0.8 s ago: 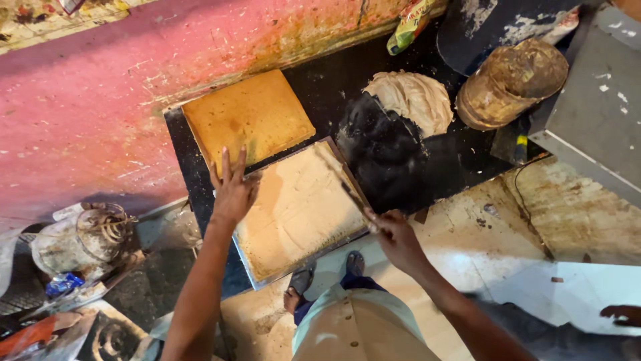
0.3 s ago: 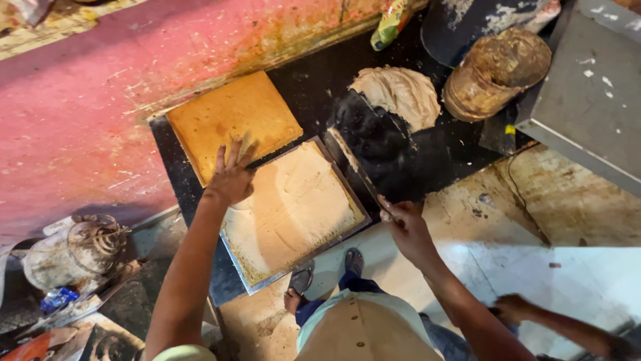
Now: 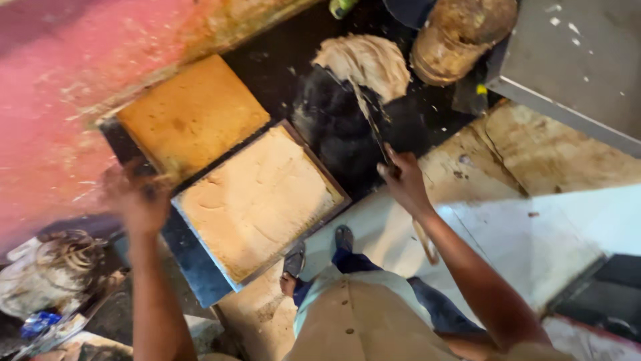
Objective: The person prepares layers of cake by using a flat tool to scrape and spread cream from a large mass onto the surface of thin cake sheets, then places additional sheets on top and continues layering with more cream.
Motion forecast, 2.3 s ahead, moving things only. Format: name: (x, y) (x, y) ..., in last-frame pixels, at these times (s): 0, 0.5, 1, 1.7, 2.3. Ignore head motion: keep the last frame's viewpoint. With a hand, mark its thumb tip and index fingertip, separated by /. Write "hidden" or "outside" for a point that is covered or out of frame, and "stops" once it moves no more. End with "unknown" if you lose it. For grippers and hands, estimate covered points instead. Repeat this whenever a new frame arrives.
long metal icing spatula: (374, 125) (353, 92) (347, 199) (321, 202) (278, 232)
left hand: (166, 188)/(149, 180) (175, 270)/(159, 268) (193, 255)/(168, 246) (199, 257)/(172, 245) (241, 277)/(187, 255)
right hand: (378, 168)/(385, 145) (372, 125)/(366, 111) (375, 230)/(373, 222) (348, 244)/(343, 234) (316, 270)/(309, 259)

